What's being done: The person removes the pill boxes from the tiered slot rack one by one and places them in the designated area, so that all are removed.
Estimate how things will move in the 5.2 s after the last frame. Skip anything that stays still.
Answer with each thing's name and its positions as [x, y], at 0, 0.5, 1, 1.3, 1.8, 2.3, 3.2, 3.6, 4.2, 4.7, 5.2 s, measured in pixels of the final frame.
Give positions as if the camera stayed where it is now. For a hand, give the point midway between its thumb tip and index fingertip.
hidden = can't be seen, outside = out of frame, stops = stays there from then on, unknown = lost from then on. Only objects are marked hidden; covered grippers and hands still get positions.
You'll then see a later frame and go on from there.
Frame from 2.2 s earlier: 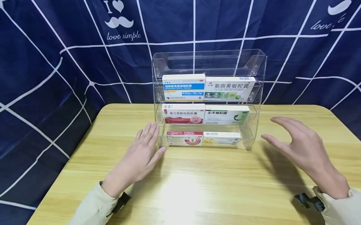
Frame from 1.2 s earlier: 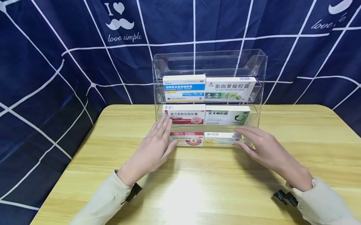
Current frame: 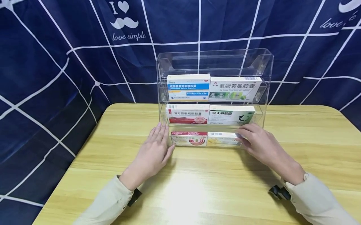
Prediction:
yellow and white pill box: [226, 139] [226, 139] [227, 139] [228, 139] [231, 133] [234, 138] [231, 157] [230, 159] [229, 159] stops
left hand: [177, 137] [176, 143] [179, 146] stops
right hand: [243, 136] [244, 136] [246, 136] [249, 137] [253, 130] [259, 133] [252, 150] [250, 152] [238, 161] [239, 167] [239, 165]

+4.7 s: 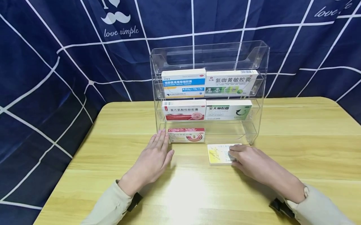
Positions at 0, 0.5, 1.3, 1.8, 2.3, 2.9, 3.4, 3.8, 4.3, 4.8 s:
right hand: [237, 162] [237, 161] [227, 156] [222, 145] [215, 137] [209, 134] [207, 131] [205, 131] [208, 130] [212, 127]

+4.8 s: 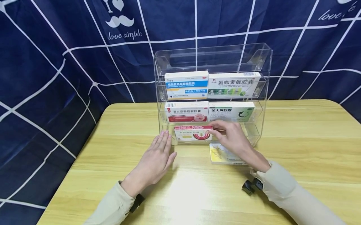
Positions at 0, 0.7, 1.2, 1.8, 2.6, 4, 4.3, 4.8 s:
white pill box with magenta arcs: [193, 133] [195, 133] [196, 137] [196, 148] [191, 152] stops
right hand: [215, 129] [218, 129] [220, 131] [215, 139] [211, 145] [199, 165] stops

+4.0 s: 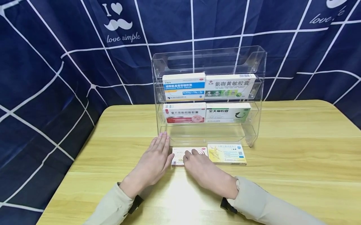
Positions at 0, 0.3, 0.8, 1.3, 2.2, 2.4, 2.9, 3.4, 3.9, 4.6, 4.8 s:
right hand: [197, 165] [197, 164] [195, 163] [195, 164] [229, 124] [247, 113] [255, 108] stops

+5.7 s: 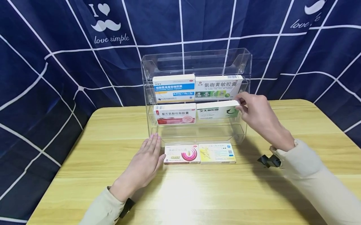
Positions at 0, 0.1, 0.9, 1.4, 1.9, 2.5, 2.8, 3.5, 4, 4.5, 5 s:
green and white pill box with circular arrow: [218, 109] [219, 109] [224, 101] [228, 104] [230, 124] [227, 143] [228, 154] [226, 170] [225, 174] stops
right hand: [244, 104] [245, 102] [252, 93] [260, 99] [259, 117] [256, 133] [253, 143] [248, 159] [247, 164] [245, 166] [248, 163]

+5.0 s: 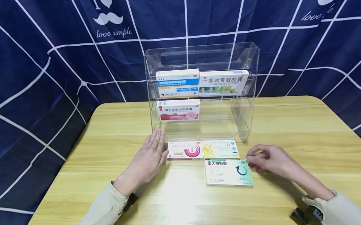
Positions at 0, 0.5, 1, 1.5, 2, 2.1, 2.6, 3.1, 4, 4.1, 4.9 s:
right hand: [252, 161] [233, 178] [229, 176] [229, 175] [233, 175] [233, 175] [238, 180] [234, 178] [209, 109] [207, 107] [203, 104]

